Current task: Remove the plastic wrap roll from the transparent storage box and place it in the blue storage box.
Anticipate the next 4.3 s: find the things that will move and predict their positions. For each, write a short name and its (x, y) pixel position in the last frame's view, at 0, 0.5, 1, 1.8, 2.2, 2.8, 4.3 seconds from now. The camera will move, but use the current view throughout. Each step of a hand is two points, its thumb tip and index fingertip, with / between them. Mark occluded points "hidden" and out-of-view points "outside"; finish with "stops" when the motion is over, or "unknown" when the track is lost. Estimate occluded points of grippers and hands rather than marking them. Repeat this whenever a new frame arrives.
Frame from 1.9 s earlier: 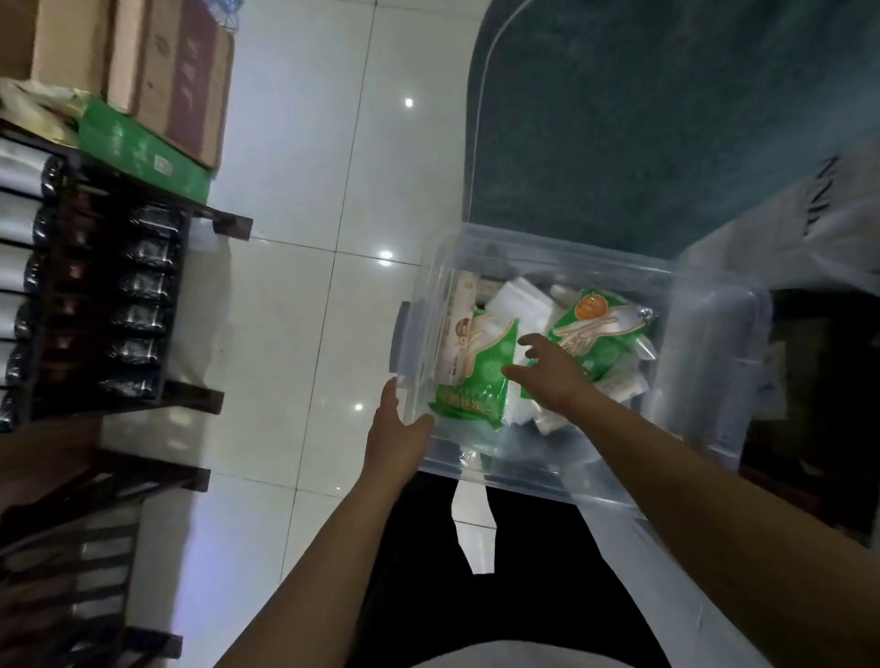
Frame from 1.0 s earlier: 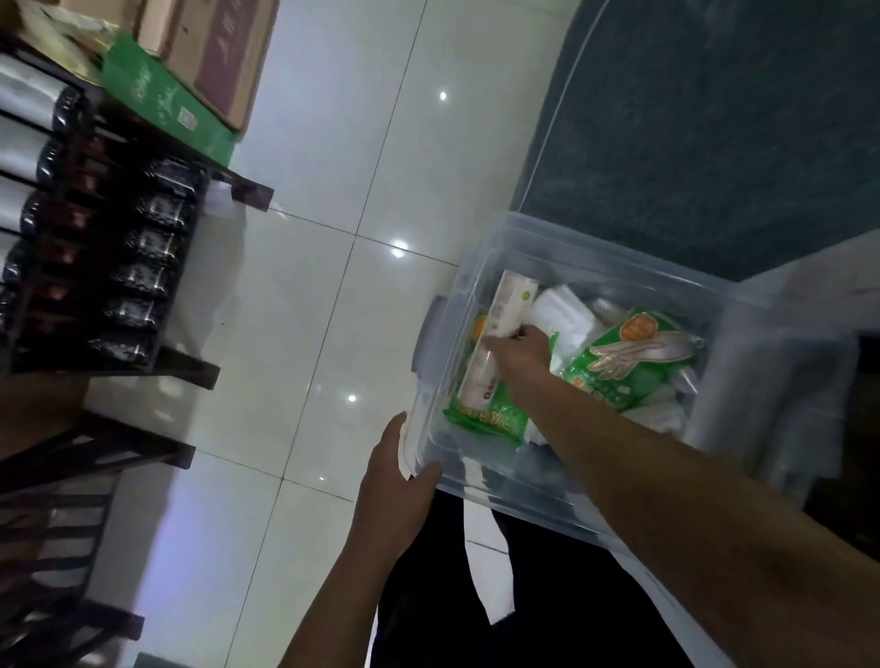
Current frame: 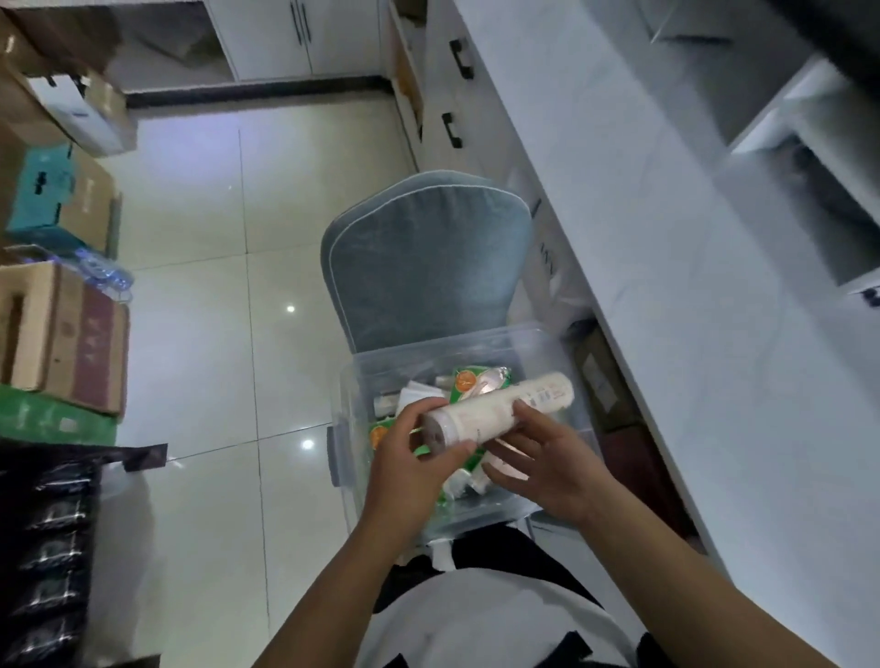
white plastic wrap roll: (498, 410) (515, 487) (625, 573) (609, 624) (632, 628) outside outside
white plastic wrap roll: hidden (526, 446) (526, 446) (512, 443) (522, 429) outside outside
left hand: (473, 446)/(451, 404) (507, 496)/(497, 439) (540, 480)/(544, 470) (512, 469)/(496, 452) (524, 453)/(512, 434) outside outside
right hand: (507, 411)/(494, 419) (517, 525)/(524, 464) (606, 593)/(623, 545) (577, 636)/(619, 615) (597, 637)/(639, 618) outside outside

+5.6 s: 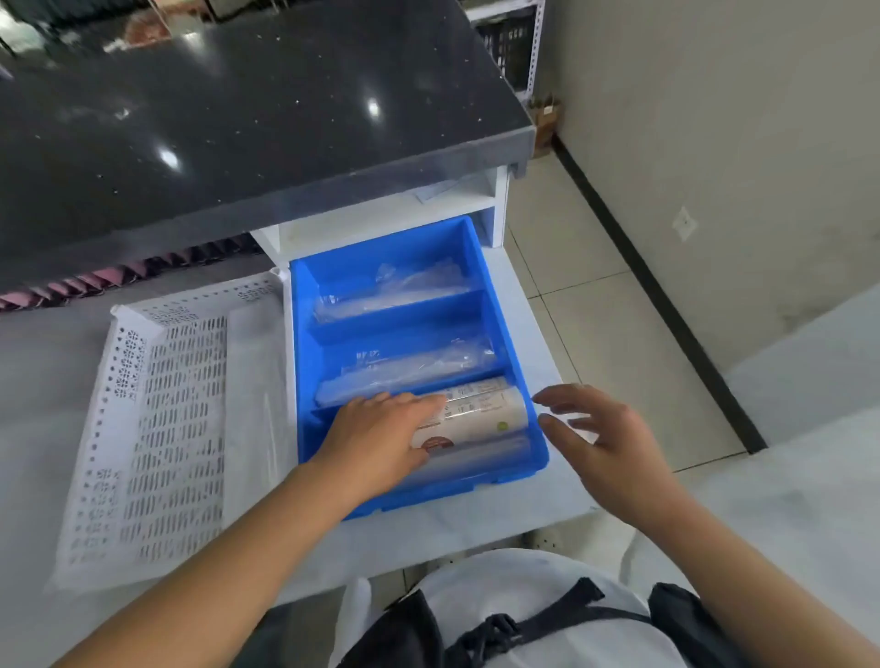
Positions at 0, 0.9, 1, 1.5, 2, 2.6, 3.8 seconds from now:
left hand: (433, 445)/(447, 391) (289, 538)/(256, 480) (272, 591)/(239, 529) (265, 566)/(263, 518) (217, 571)/(223, 542) (227, 569)/(237, 544) outside
right hand: (543, 416)/(529, 401) (497, 501)/(472, 460) (470, 539)/(443, 497) (360, 553)/(334, 508) (275, 555)/(311, 524) (307, 548)/(324, 543) outside

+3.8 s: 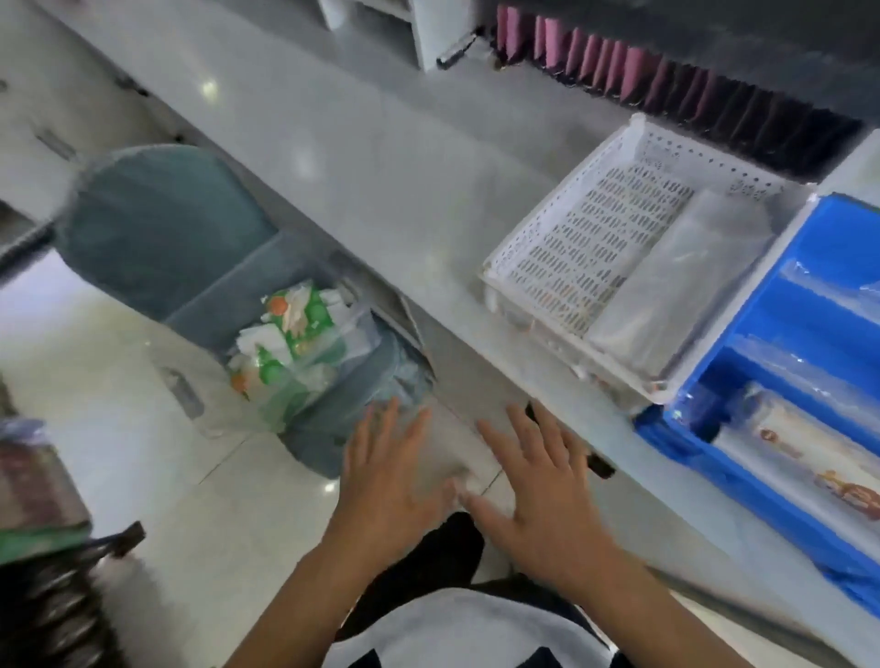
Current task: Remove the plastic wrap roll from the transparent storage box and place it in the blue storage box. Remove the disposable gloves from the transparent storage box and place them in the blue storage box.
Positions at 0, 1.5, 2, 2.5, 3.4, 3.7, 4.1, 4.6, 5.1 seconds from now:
green disposable glove pack: (264, 379) (264, 379) (257, 383) (142, 324) (189, 265) (302, 232) (403, 198) (416, 193) (416, 193)
left hand: (461, 469)/(430, 393) (198, 392)/(185, 406) (189, 399)/(177, 411) (80, 329)/(74, 309) (124, 269)/(132, 263) (238, 239)/(253, 236) (348, 238)/(351, 240) (288, 282)/(279, 267) (226, 345)/(234, 332)
right hand: (466, 480)/(479, 410) (245, 346)/(250, 338) (256, 363)/(254, 364) (124, 300)/(123, 302) (207, 260)/(211, 268) (322, 223)/(331, 205) (419, 189)/(412, 164) (276, 216)/(281, 190) (267, 362)/(287, 351)

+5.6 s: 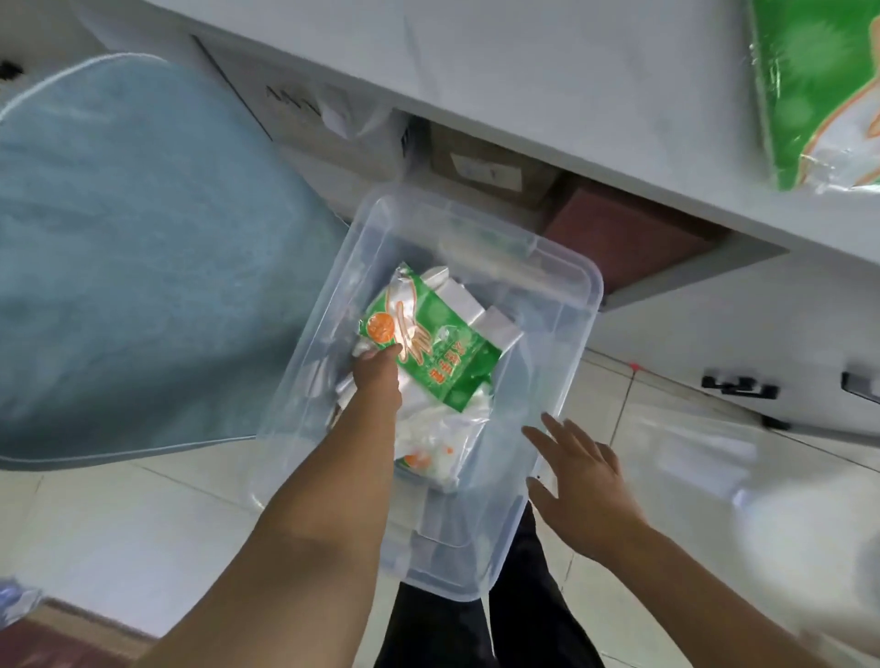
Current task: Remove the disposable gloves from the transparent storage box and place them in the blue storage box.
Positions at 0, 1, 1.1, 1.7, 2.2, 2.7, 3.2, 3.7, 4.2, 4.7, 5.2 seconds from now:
green disposable glove pack: (828, 85) (828, 85) (828, 85) (828, 85) (828, 85) (828, 85) (853, 66) outside hidden hidden outside
green disposable glove pack: (429, 339) (768, 589) outside outside outside outside outside hidden hidden hidden outside
left hand: (402, 346)/(393, 351) (733, 539)/(815, 547) (844, 544)/outside outside outside (851, 47)/outside (875, 60)/(820, 54) unknown
right hand: (527, 472)/(523, 419) (840, 488)/(784, 411) outside outside outside outside outside unknown

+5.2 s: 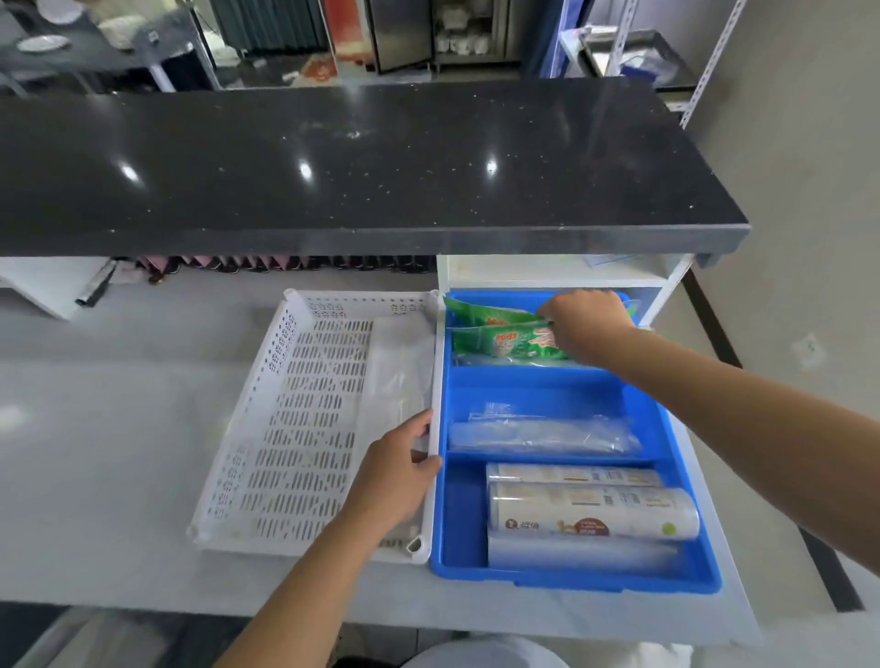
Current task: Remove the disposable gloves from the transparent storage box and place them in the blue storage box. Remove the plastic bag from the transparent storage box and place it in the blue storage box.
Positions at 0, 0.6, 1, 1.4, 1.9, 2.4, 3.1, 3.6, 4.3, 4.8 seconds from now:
green disposable glove pack: (502, 313) (539, 307) stops
green disposable glove pack: (516, 342) (542, 317) (535, 319) stops
left hand: (438, 453)/(434, 400) (437, 455)/(433, 403) (438, 454)/(431, 402) (295, 560)/(277, 489) outside outside outside outside outside outside
right hand: (562, 322)/(544, 320) (514, 351)/(517, 314) (509, 351)/(511, 316) (343, 509)/(351, 442) outside outside outside outside (36, 656)/(31, 647) (10, 659)/(14, 658)

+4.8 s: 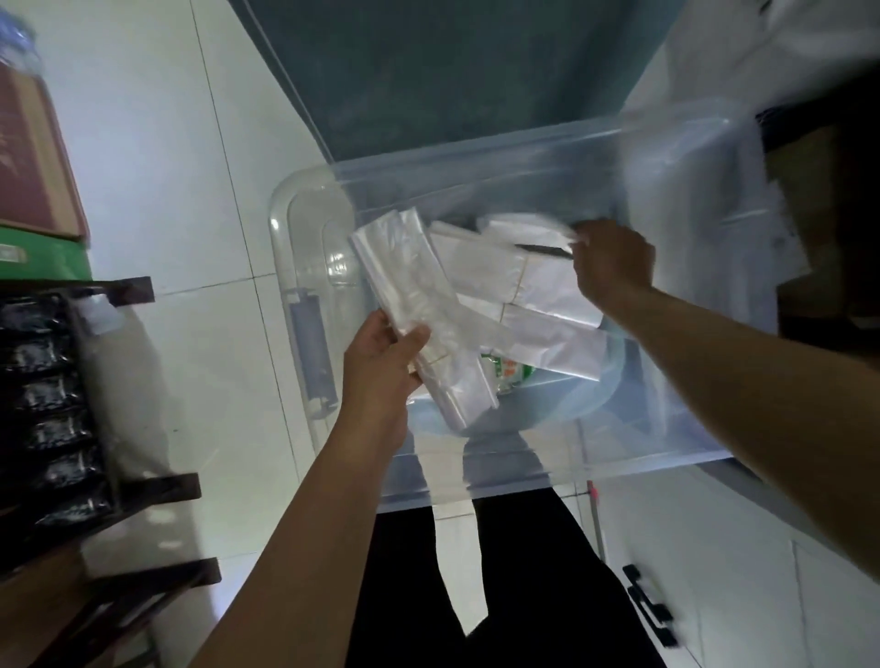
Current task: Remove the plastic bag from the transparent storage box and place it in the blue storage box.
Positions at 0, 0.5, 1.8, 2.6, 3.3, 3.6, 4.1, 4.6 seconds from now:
bundle of clear plastic bags: (425, 320) (407, 392) hidden hidden hidden hidden hidden outside
bundle of clear plastic bags: (536, 231) outside hidden hidden hidden hidden hidden outside
left hand: (428, 333)/(422, 309) (381, 402)/(387, 331) unknown
right hand: (585, 240)/(575, 232) (854, 456)/(862, 477) unknown

